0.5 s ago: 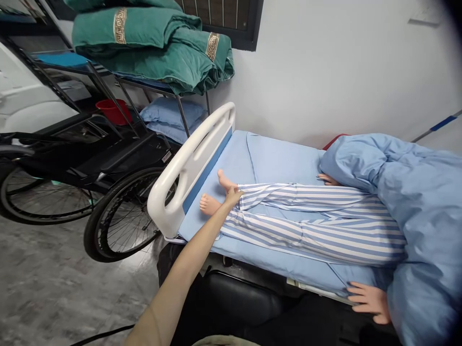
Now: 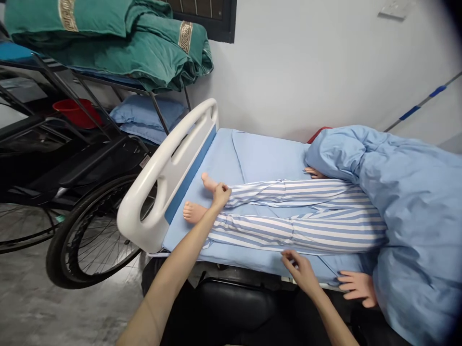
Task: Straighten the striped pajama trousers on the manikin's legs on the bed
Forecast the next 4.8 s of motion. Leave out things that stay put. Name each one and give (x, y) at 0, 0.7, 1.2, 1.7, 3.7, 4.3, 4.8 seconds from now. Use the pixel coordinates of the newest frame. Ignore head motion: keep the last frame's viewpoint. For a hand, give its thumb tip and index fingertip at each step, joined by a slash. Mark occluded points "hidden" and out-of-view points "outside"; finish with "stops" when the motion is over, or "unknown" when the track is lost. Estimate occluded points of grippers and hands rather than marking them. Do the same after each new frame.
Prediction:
right hand: (284, 258)/(281, 257) (270, 200)/(268, 193) (259, 184)/(258, 186) (245, 222)/(248, 214) (238, 197)/(237, 184) (235, 184)/(236, 175) (236, 169)/(241, 173)

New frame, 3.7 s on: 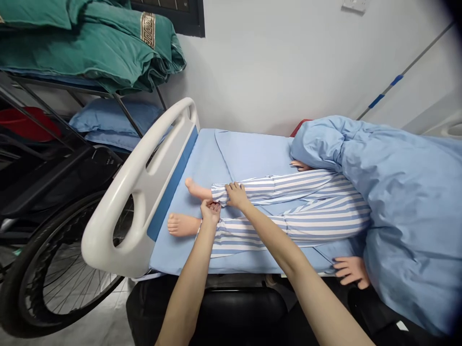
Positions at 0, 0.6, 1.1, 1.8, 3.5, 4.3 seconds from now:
left hand: (212, 200)/(217, 200) (212, 189)/(211, 189) unknown
right hand: (228, 201)/(226, 187) (224, 188)/(224, 178) (223, 172)/(229, 176) (257, 164)/(263, 169) (315, 163)/(318, 167) (236, 159)/(241, 164)

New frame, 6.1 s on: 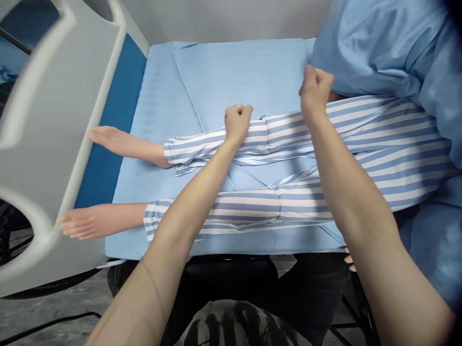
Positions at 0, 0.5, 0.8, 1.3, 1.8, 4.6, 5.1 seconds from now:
left hand: (254, 98)/(242, 115) (273, 102)/(259, 115) (282, 98)/(270, 112) (279, 103)/(269, 114) (204, 92)/(196, 108) (293, 96)/(285, 104) (294, 99)/(285, 108)

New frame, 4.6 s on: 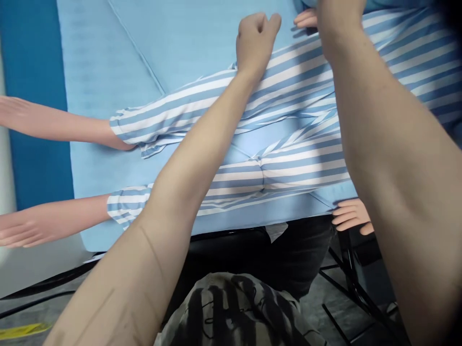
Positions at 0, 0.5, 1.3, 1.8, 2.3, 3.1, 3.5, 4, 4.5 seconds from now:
left hand: (273, 23)/(261, 36) (275, 26)/(262, 41) (121, 187)/(116, 209) (136, 187)/(131, 208) (188, 174)/(180, 197) (256, 159)/(246, 177) (258, 161)/(248, 177) (250, 191)/(237, 210) (75, 225)/(70, 249)

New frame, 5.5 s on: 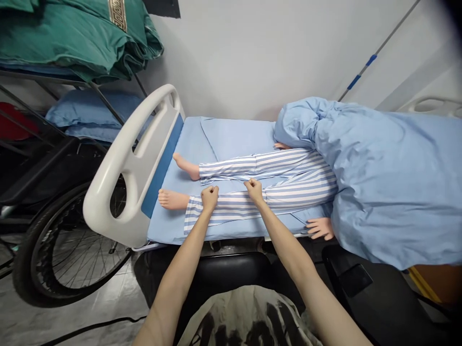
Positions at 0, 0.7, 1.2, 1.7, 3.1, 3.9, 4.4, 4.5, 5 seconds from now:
left hand: (217, 188)/(213, 196) (264, 182)/(261, 188) (274, 184)/(271, 189) (275, 189)/(273, 194) (201, 185)/(200, 190) (217, 189)/(215, 195) (235, 189)/(231, 196) (235, 187)/(233, 194) (257, 187)/(253, 192)
right hand: (245, 182)/(252, 188) (270, 179)/(275, 186) (295, 178)/(300, 184) (308, 175)/(313, 180) (209, 184)/(215, 189) (239, 184)/(246, 189) (266, 182)/(273, 188) (269, 182)/(275, 189) (289, 178)/(296, 185)

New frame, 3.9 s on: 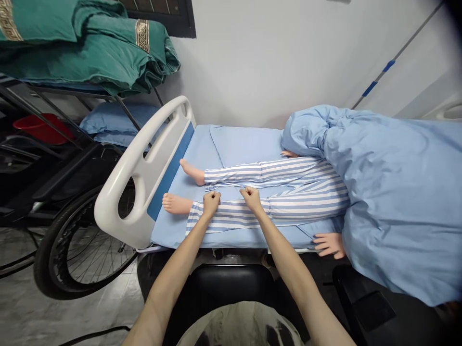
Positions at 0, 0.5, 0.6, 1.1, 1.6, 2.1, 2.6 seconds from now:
left hand: (219, 196)/(217, 203) (237, 197)/(233, 204) (237, 195)/(235, 203) (260, 196)/(256, 201) (269, 193)/(267, 198) (284, 194)/(281, 197) (283, 195)/(279, 199)
right hand: (241, 192)/(249, 198) (269, 191)/(276, 198) (272, 192)/(279, 199) (294, 189)/(301, 196) (305, 187)/(312, 195) (322, 179)/(329, 188) (312, 189)/(312, 195)

